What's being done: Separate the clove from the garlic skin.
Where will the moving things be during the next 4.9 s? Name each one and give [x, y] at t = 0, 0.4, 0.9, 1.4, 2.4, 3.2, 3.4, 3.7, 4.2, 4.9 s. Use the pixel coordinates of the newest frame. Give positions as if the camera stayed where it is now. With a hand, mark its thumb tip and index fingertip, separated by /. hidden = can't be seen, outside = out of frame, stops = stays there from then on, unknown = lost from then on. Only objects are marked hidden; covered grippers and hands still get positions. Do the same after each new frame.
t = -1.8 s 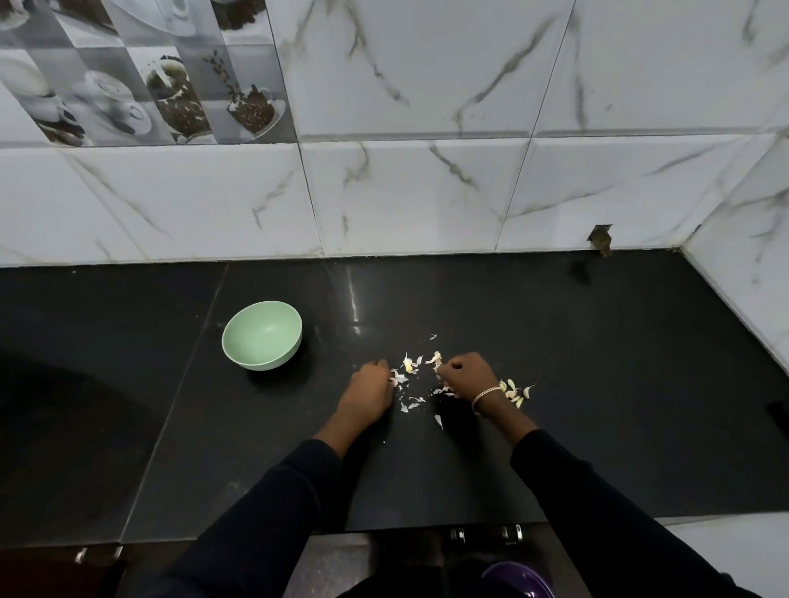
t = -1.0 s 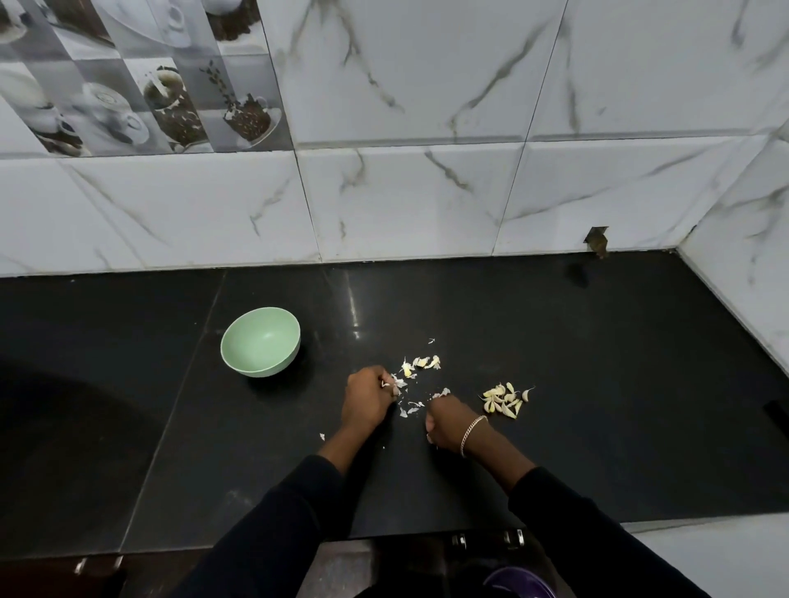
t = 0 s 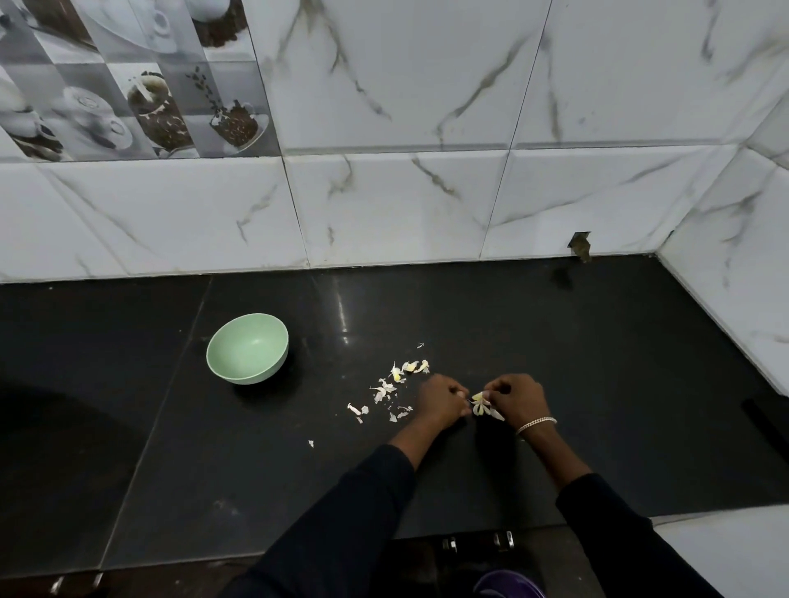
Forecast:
left hand: [452, 405]/[464, 406] [484, 408]/[483, 399] [370, 395]/[373, 388] [333, 404]/[338, 394] [350, 406]/[336, 401] [343, 368]/[347, 370] [350, 376]/[350, 378] [361, 385]/[360, 384] [387, 406]/[373, 397] [384, 418]/[345, 388]
right hand: [488, 398]/[486, 398] [523, 399]/[509, 393] [414, 394]/[411, 398] [382, 385]/[381, 382] [393, 388]/[390, 393] [412, 411]/[402, 405] [411, 404]/[407, 410] [414, 405]/[416, 410] [503, 395]/[499, 395] [405, 435]/[451, 390]

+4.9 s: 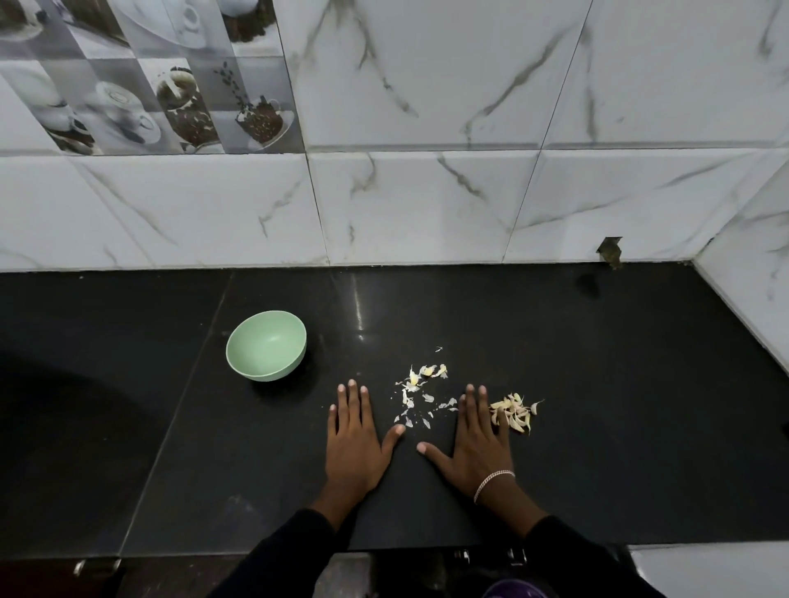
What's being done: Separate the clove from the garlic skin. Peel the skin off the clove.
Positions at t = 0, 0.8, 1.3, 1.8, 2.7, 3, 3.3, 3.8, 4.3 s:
pile of papery garlic skins: [419, 387] [411, 370] [406, 357] [403, 360] stops
left hand: [400, 423]/[361, 390] [402, 395]/[385, 372] [393, 393]/[378, 372] [384, 385]/[368, 373] [369, 386]/[365, 374] [368, 386]/[366, 374] [370, 384]/[368, 373] [372, 385]/[371, 374] [407, 406]/[398, 396]
right hand: [421, 442]/[468, 397] [401, 378]/[442, 354] [390, 364]/[431, 338] [384, 373]/[430, 355] [398, 368]/[394, 400] [408, 357]/[404, 385] [413, 352]/[420, 395] [393, 378]/[399, 409] [482, 412]/[483, 411]

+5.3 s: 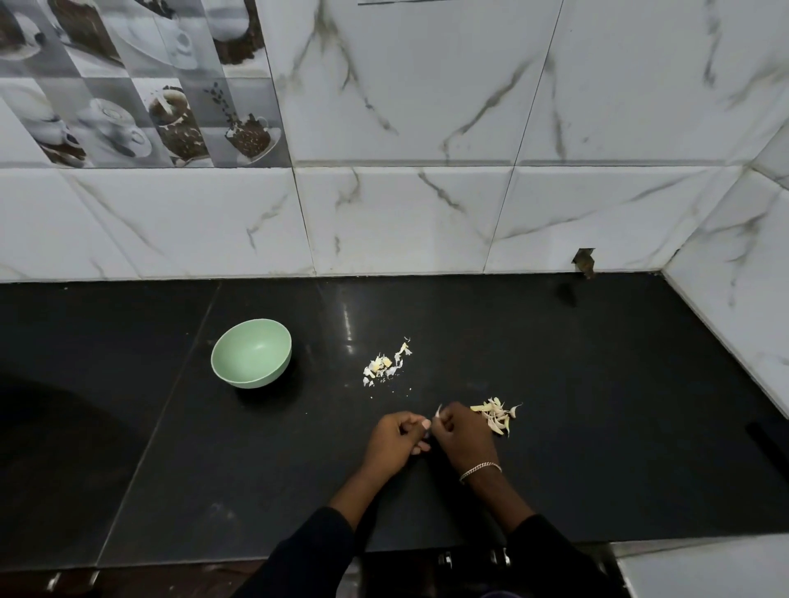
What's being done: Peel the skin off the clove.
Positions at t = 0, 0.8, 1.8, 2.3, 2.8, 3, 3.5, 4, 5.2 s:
small garlic clove: [436, 414] [404, 399] [411, 396] [409, 388] [399, 381] [398, 384] [406, 393] [409, 391] [412, 391]
left hand: [425, 423]/[428, 427] [398, 402]/[407, 413] [407, 400]/[412, 397] [404, 392]/[411, 386] [399, 388]/[408, 384] [396, 387]/[408, 391] [401, 395]/[410, 402] [401, 391]/[409, 401] [407, 393]/[412, 394]
right hand: [434, 421]/[441, 428] [415, 403]/[409, 397] [416, 399]/[418, 403] [416, 394]/[414, 398] [410, 403]/[411, 408] [419, 392]/[430, 412] [414, 393]/[410, 394] [414, 394]/[413, 395] [413, 391]/[416, 400]

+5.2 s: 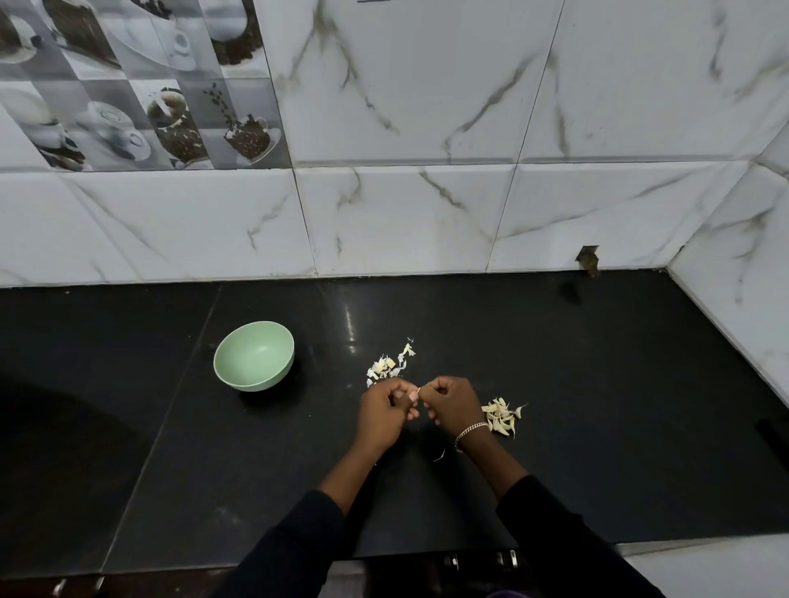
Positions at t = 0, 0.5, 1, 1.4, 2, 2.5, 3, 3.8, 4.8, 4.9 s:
left hand: [412, 395]/[417, 396] [409, 391]/[419, 393] [406, 392]/[416, 393] [410, 390]/[413, 386] [406, 391]/[411, 384] [410, 390]/[418, 384] [410, 390]/[416, 384] [409, 385]/[415, 380] stops
right hand: [417, 393]/[421, 402] [422, 388]/[419, 396] [423, 388]/[425, 404] [414, 390]/[413, 391] [416, 386]/[412, 390] [424, 387]/[416, 392] [423, 385]/[416, 392] [426, 382]/[418, 389] stops

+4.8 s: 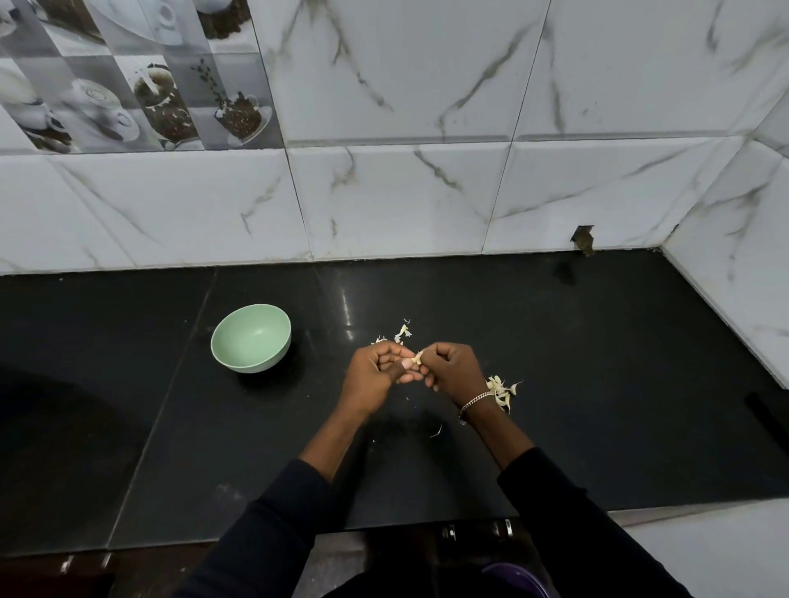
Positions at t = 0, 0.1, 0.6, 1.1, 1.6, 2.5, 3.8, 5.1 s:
right hand: [425, 359]/[421, 366] [428, 358]/[422, 368] [416, 360]/[411, 362] [419, 359]/[416, 361] [418, 355]/[413, 358] [418, 356]/[413, 364] [411, 356]/[413, 362] [433, 358]/[436, 370]

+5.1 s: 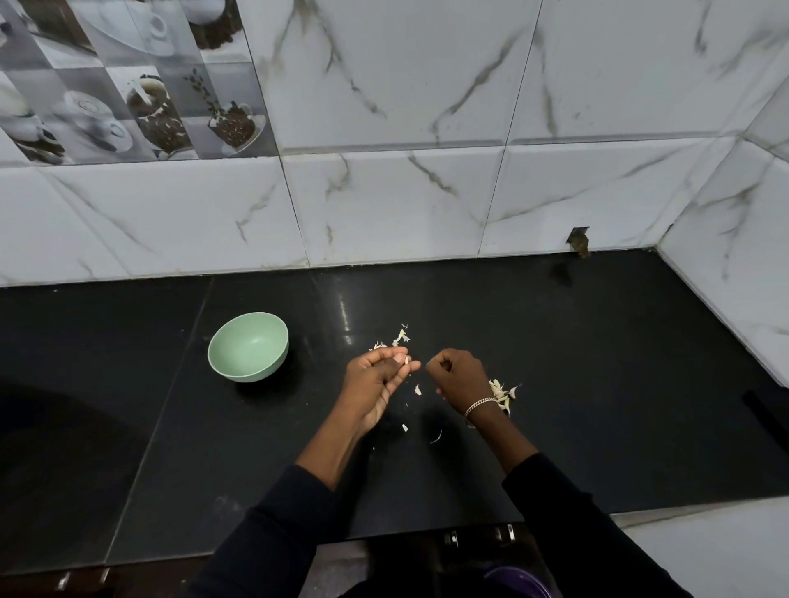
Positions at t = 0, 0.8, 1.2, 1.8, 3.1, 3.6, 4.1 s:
right hand: [431, 363]/[435, 376] [417, 358]/[413, 359] [419, 359]/[414, 360] [411, 360]/[413, 364] [420, 362]/[422, 372] [430, 377]/[429, 379] [433, 382]/[429, 388]

